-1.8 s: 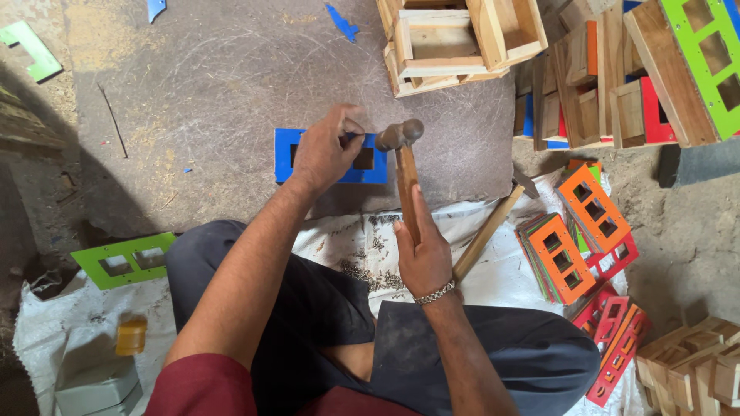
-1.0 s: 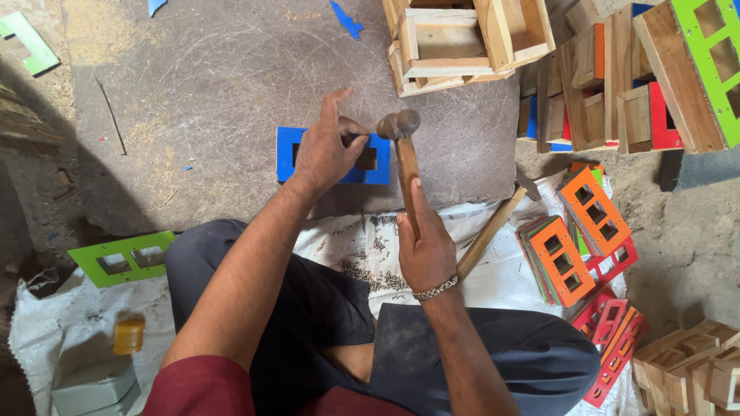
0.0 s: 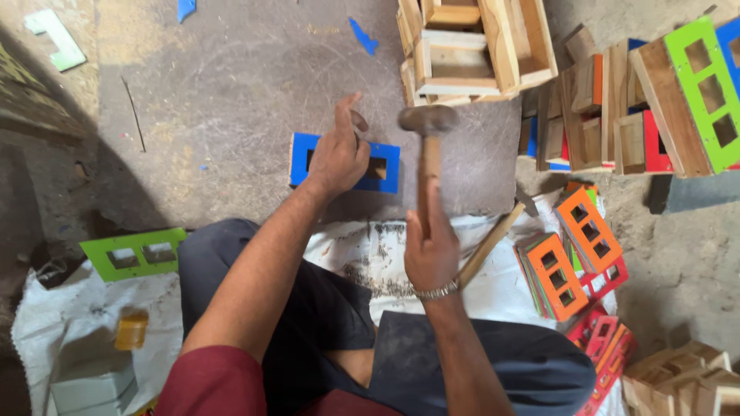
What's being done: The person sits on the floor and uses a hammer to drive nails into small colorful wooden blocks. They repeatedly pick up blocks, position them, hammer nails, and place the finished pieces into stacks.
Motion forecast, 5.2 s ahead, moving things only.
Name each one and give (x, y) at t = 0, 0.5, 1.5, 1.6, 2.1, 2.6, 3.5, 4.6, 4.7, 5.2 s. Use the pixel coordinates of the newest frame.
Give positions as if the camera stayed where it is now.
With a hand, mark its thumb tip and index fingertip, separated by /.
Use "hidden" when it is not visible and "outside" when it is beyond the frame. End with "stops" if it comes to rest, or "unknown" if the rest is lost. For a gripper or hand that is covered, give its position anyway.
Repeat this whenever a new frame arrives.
ball-peen hammer: (430, 168) (431, 210) (455, 255) (455, 255) (453, 254) (456, 250) (458, 246) (379, 172) (380, 170) (387, 168)
wooden box with blue faceplate: (345, 163) (345, 162) (370, 168) stops
left hand: (359, 142)/(353, 94) (359, 140)/(352, 93) (362, 218)/(375, 157) (386, 252)/(394, 220) (381, 296)/(382, 284) (393, 271)/(391, 268) (345, 142)/(347, 138) (340, 144)/(331, 105) (340, 143)/(327, 103) (341, 143)/(321, 96)
right hand: (409, 214)/(434, 182) (410, 243)/(440, 210) (444, 264)/(468, 241) (443, 261)/(468, 240) (443, 260)/(468, 238) (445, 258)/(470, 236) (442, 257)/(473, 235) (376, 220)/(389, 179) stops

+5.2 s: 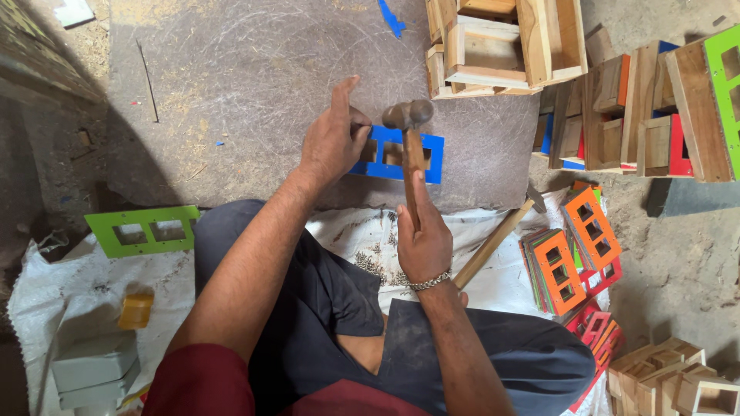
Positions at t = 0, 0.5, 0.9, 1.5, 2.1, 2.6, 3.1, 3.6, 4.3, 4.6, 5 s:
ball-peen hammer: (413, 159) (412, 160) (406, 166) (581, 205) (403, 170) (452, 253) (469, 246) (470, 214) (454, 259) (449, 256) (448, 256)
wooden box with blue faceplate: (391, 154) (391, 155) (390, 157) (392, 157) (391, 155) (392, 150) (417, 150) (419, 155) (390, 153) (378, 149) (380, 167)
left hand: (364, 130)/(352, 79) (365, 130)/(348, 74) (364, 132)/(346, 73) (348, 129)/(337, 71) (348, 128)/(338, 71) (406, 179)/(419, 120) (421, 186)/(397, 122) (419, 185)/(398, 122) (385, 200)/(387, 149) (380, 180)/(401, 139) (392, 196)/(412, 140)
right hand: (398, 210)/(417, 172) (398, 210)/(418, 172) (397, 211)/(414, 171) (454, 219)/(512, 200) (391, 208)/(413, 175) (432, 266)/(465, 243) (448, 271)/(485, 237) (450, 270)/(481, 227) (443, 265)/(465, 234) (439, 264)/(461, 235) (436, 263)/(459, 233)

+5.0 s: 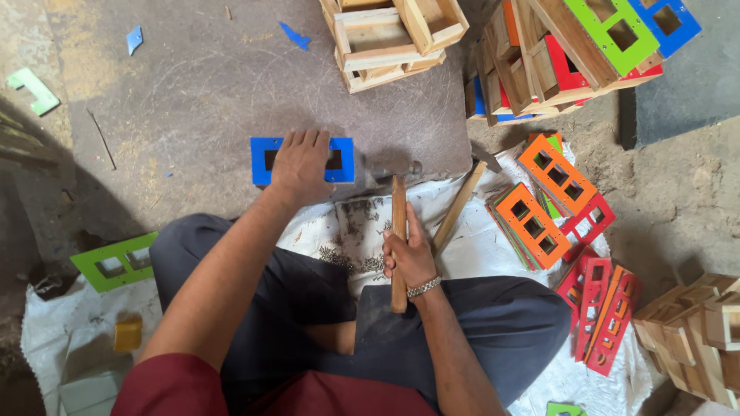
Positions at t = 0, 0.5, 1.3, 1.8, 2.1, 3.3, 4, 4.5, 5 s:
ball-peen hammer: (399, 226) (398, 225) (395, 221) (396, 216) (393, 217) (349, 163) (351, 166) (360, 168) (350, 168)
left hand: (331, 186)/(330, 130) (365, 271)/(367, 263) (318, 177)/(317, 169) (321, 143)/(324, 136) (322, 144)/(325, 139) (318, 143)/(298, 114) (319, 146)/(292, 108) (304, 147)/(288, 110) (303, 148)/(289, 115)
right hand: (386, 236)/(408, 203) (386, 234)/(407, 203) (382, 235)/(405, 203) (383, 231)/(405, 200) (379, 232)/(404, 200) (352, 208)/(354, 168) (355, 209)/(359, 168) (361, 196)/(366, 168) (356, 208)/(365, 174)

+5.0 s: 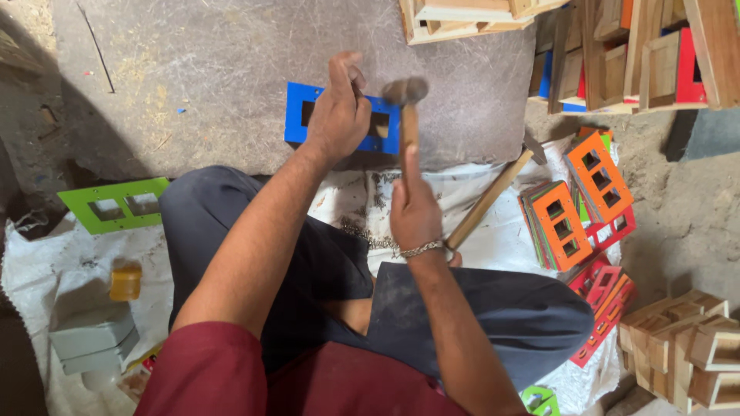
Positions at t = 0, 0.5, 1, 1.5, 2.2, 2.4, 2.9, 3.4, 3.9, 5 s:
ball-peen hammer: (409, 139) (448, 206) (451, 208) (451, 205) (442, 183) (394, 169) (360, 112) (359, 112) (470, 151) (437, 218)
left hand: (358, 101)/(353, 57) (386, 138)/(384, 123) (396, 248)/(396, 241) (356, 139)/(361, 129) (319, 88)/(325, 80) (320, 88)/(325, 82) (317, 83)/(292, 41) (318, 82)/(286, 33) (298, 83)/(282, 39) (333, 138)/(352, 79)
right hand: (404, 185)/(426, 150) (434, 213)/(460, 186) (438, 215)/(463, 186) (438, 212)/(464, 184) (414, 215)/(450, 180) (383, 210)/(409, 169) (359, 171)/(370, 124) (358, 171)/(367, 122) (384, 158)/(397, 144) (418, 221)/(452, 194)

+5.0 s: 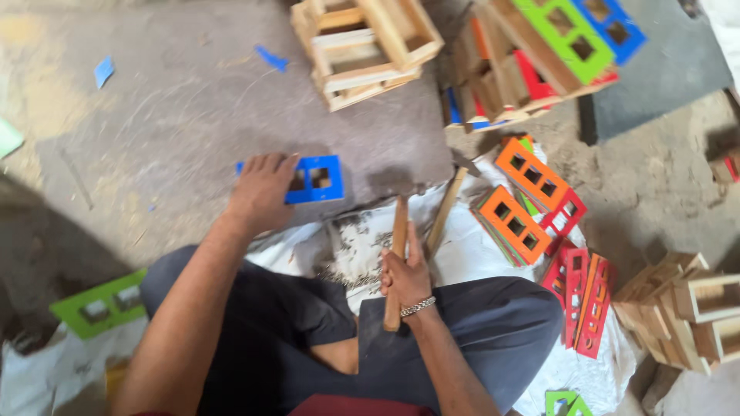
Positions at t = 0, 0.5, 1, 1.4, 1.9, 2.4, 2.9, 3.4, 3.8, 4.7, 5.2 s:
ball-peen hammer: (399, 245) (418, 239) (427, 242) (418, 242) (405, 235) (403, 235) (447, 152) (400, 189) (379, 255) (385, 222) (401, 221)
wooden box with blue faceplate: (291, 180) (531, 28) outside stops
open plain wooden box: (399, 25) (399, 25) (399, 25) (431, 32) (270, 194) (266, 167) (275, 169) (268, 167) (289, 164) (329, 166) (281, 180)
left hand: (290, 202)/(292, 152) (534, 76)/(522, 16) outside (433, 88)/(425, 65) (333, 203)/(314, 197) (263, 174)/(261, 159) (273, 177)/(272, 150) (274, 186)/(267, 146) (260, 192)/(245, 170) (296, 193)/(291, 182) (412, 197)/(408, 193)
right hand: (381, 252)/(407, 221) (401, 242)/(421, 217) (409, 243)/(424, 220) (402, 241)/(418, 215) (396, 241)/(413, 216) (394, 238)/(384, 231) (402, 216)/(415, 200) (377, 235)/(387, 222) (367, 282)/(377, 277) (369, 252)/(374, 245) (381, 236)/(383, 237)

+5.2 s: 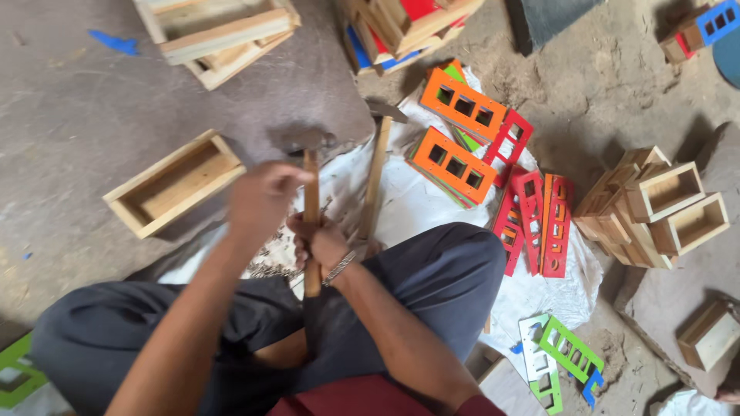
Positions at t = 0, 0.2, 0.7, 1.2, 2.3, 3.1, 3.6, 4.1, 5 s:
ball-peen hammer: (311, 206) (315, 205) (317, 202) (304, 204) (294, 212) (294, 212) (294, 212) (307, 203) (315, 215)
open plain wooden box: (175, 183) (175, 183) (175, 183) (175, 183) (198, 188) (194, 190) stops
orange three-window faceplate: (453, 165) (453, 165) (456, 174) (198, 176) (194, 179) (191, 181) (190, 180) (184, 182) (184, 182)
left hand: (305, 179)/(301, 176) (407, 185)/(414, 178) (428, 179)/(431, 174) (193, 220)/(180, 210) (149, 235)/(95, 179) (162, 227)/(124, 209) (166, 227)/(137, 212) (256, 272)/(253, 257) (263, 268)/(254, 265)
right hand: (296, 225)/(300, 226) (287, 230)/(289, 229) (297, 221)/(304, 216) (288, 223)/(316, 196) (239, 195)/(187, 134) (228, 198)/(220, 119) (229, 204)/(226, 130) (296, 227)/(324, 200) (306, 234)/(314, 233)

